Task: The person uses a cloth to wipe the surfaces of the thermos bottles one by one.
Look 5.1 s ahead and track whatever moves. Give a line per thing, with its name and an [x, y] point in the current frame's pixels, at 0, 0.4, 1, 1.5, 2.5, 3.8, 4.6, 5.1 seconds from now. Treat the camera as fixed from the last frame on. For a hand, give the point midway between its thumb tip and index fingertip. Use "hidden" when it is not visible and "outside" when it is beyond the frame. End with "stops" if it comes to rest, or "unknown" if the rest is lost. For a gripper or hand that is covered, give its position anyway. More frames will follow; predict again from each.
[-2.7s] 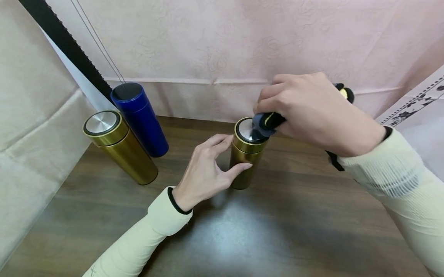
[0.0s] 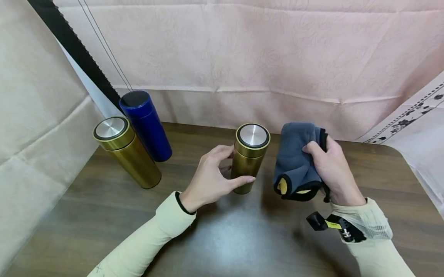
gold thermos bottle: [248, 159] [247, 160] [235, 146] [191, 113] [197, 122] [201, 121] [201, 119] [197, 118]
gray and yellow cleaning cloth: [298, 162] [288, 169] [287, 171] [264, 184] [258, 195] [251, 202] [251, 202] [262, 190]
left hand: [247, 163] [246, 167] [237, 154] [203, 131] [198, 132] [204, 130] stops
right hand: [304, 144] [283, 153] [281, 154] [270, 165] [259, 179] [247, 188] [248, 187] [260, 171]

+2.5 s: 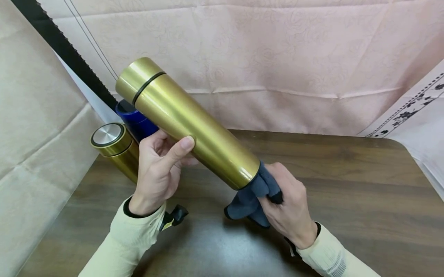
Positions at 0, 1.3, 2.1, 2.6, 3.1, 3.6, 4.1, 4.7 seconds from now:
gold thermos bottle: [189, 125] [194, 123] [194, 121] [190, 121] [193, 120] [192, 121] [192, 119] [167, 109]
gray and yellow cleaning cloth: [254, 195] [248, 203] [248, 202] [258, 190] [253, 201] [258, 193] [254, 202] [297, 160]
left hand: [191, 134] [197, 133] [197, 133] [195, 133] [197, 133] [195, 132] [194, 129] [177, 116]
right hand: [254, 179] [244, 188] [245, 187] [255, 171] [248, 186] [252, 172] [251, 183] [302, 139]

